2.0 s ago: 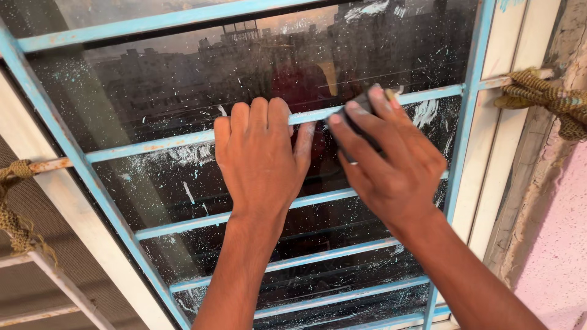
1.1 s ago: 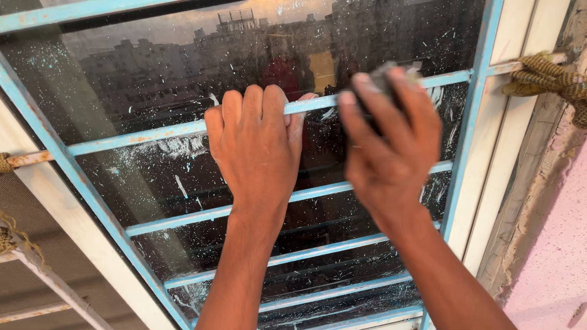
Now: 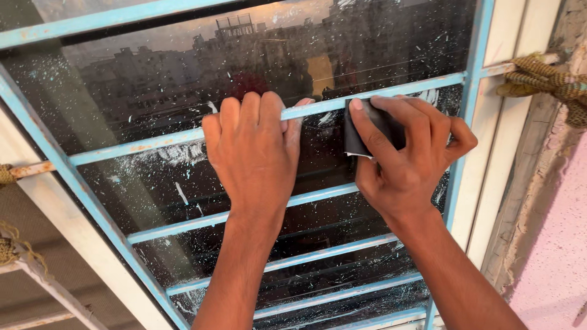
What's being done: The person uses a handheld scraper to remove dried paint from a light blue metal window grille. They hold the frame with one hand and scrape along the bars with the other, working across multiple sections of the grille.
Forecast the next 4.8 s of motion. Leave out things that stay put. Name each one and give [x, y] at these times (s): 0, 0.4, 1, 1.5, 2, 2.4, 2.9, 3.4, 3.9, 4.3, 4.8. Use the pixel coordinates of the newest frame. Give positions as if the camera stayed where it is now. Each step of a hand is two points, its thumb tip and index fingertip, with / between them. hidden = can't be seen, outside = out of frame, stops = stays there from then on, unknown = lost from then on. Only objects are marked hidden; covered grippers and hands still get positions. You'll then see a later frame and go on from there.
dark gray folded sandpaper (scraper): [372, 126] [365, 132] [352, 120] [345, 122] [370, 113] [362, 116] [363, 112] [359, 111] [351, 112] stops
left hand: [305, 104]/[277, 121] [301, 109]/[278, 123] [299, 110]/[278, 119] [297, 115]/[276, 117] [316, 116]/[274, 121] [317, 116]/[274, 125] [309, 114]/[274, 117] stops
right hand: [370, 135]/[350, 103] [366, 141]/[345, 110] [358, 127]/[337, 96] [355, 138]/[335, 97] [376, 132]/[353, 92] [363, 132]/[342, 99] [365, 134]/[343, 97] [361, 138]/[337, 104] [348, 141]/[331, 108] [347, 136]/[333, 103] [347, 144]/[327, 112]

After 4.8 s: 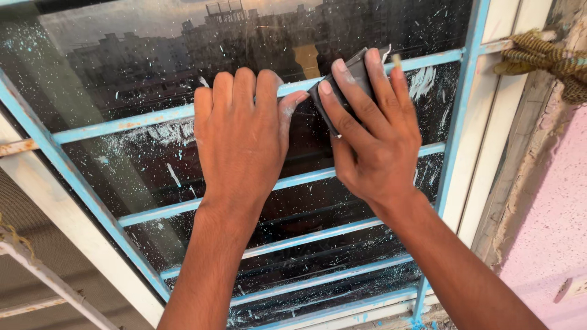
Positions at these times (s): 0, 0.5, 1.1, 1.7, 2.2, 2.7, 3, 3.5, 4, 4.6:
dark gray folded sandpaper (scraper): [349, 92] [349, 93] [379, 83] [395, 81] [375, 81] [357, 85] [367, 88] [370, 91] [374, 103] [354, 99]
right hand: [343, 123]/[323, 89] [348, 124]/[327, 93] [366, 111]/[349, 82] [370, 104]/[364, 70] [360, 112]/[341, 81] [334, 104]/[322, 69] [349, 113]/[337, 71] [348, 115]/[339, 80] [359, 121]/[355, 83] [363, 112]/[334, 94]

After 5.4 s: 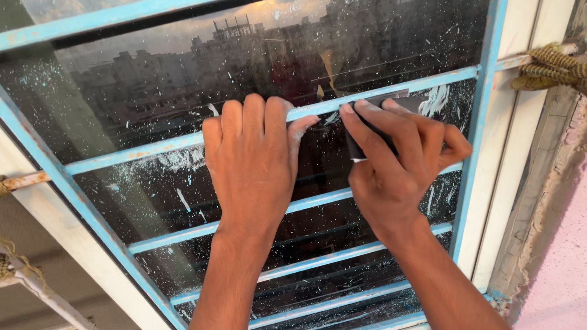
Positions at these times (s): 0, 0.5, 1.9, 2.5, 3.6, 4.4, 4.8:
dark gray folded sandpaper (scraper): [374, 126] [369, 115] [361, 122] [368, 121] [361, 125] [362, 119] [352, 119]
left hand: [315, 117]/[282, 115] [306, 129]/[285, 120] [301, 141]/[286, 123] [294, 142]/[285, 120] [295, 143]/[285, 122] [293, 144]/[285, 123] [288, 137]/[283, 123]
right hand: [380, 133]/[347, 111] [352, 134]/[333, 108] [346, 140]/[331, 109] [352, 140]/[336, 107] [351, 142]/[327, 115] [353, 135]/[328, 107] [344, 138]/[320, 112]

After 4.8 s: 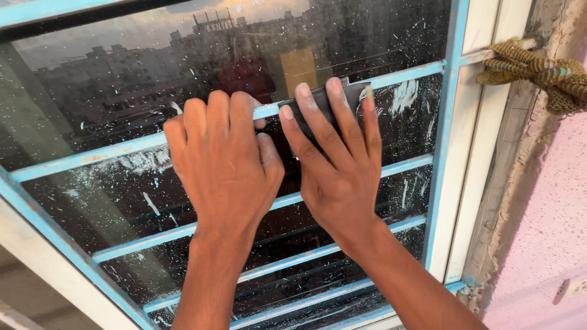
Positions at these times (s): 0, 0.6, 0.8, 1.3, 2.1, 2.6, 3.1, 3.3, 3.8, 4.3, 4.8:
dark gray folded sandpaper (scraper): [323, 115] [340, 120] [336, 120] [331, 118] [380, 106] [350, 116] [316, 114] [323, 115] [342, 109] [343, 106] [356, 103]
left hand: [258, 135]/[252, 120] [259, 132]/[254, 119] [258, 130]/[254, 116] [252, 118]/[251, 118] [250, 117]/[254, 118] [252, 120]/[254, 115] [254, 120]/[252, 116] [253, 117]/[252, 117] stops
right hand: [316, 134]/[290, 108] [331, 137]/[304, 109] [319, 141]/[295, 113] [323, 138]/[295, 108] [368, 129]/[352, 87] [340, 135]/[312, 107] [302, 132]/[276, 99] [315, 134]/[285, 110] [335, 131]/[301, 103] [329, 136]/[303, 110] [345, 135]/[316, 103]

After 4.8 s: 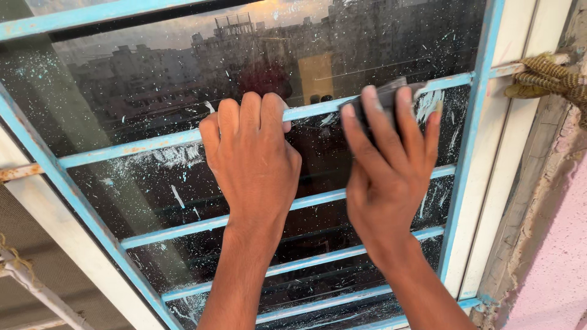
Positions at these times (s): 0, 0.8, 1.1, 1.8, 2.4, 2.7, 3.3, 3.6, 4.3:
dark gray folded sandpaper (scraper): [380, 112] [358, 128] [332, 133] [380, 127] [348, 131] [379, 129] [335, 132] [371, 146] [356, 123]
right hand: [366, 142]/[340, 110] [356, 133]/[334, 110] [332, 141]/[311, 123] [374, 128]/[356, 112] [364, 135]/[336, 114] [386, 129]/[358, 106] [352, 139]/[325, 119] [379, 143]/[351, 116] [356, 137]/[327, 101]

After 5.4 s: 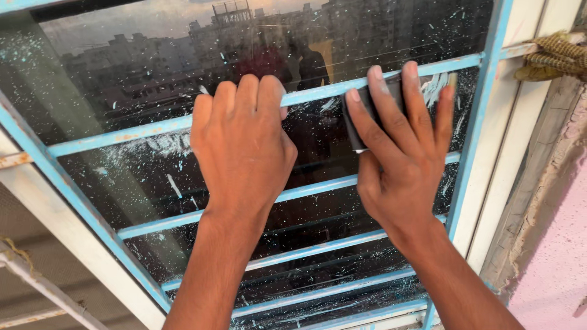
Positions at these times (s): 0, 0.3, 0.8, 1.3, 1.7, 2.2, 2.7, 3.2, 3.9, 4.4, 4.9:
dark gray folded sandpaper (scraper): [378, 112] [379, 115] [352, 113] [346, 115] [368, 110] [364, 113] [398, 109] [361, 115] [378, 102] [394, 95] [414, 90]
left hand: [273, 106]/[271, 109] [285, 118]/[274, 114] [285, 115]/[277, 111] [284, 117]/[278, 112] [284, 117]/[278, 109] [277, 109]/[277, 109] [278, 112]/[277, 107] stops
right hand: [381, 140]/[353, 95] [370, 135]/[342, 95] [356, 128]/[326, 94] [351, 132]/[321, 102] [361, 127]/[333, 87] [365, 130]/[323, 101] [390, 133]/[355, 92] [352, 131]/[319, 106] [381, 124]/[342, 90] [390, 121]/[357, 82] [395, 120]/[367, 78]

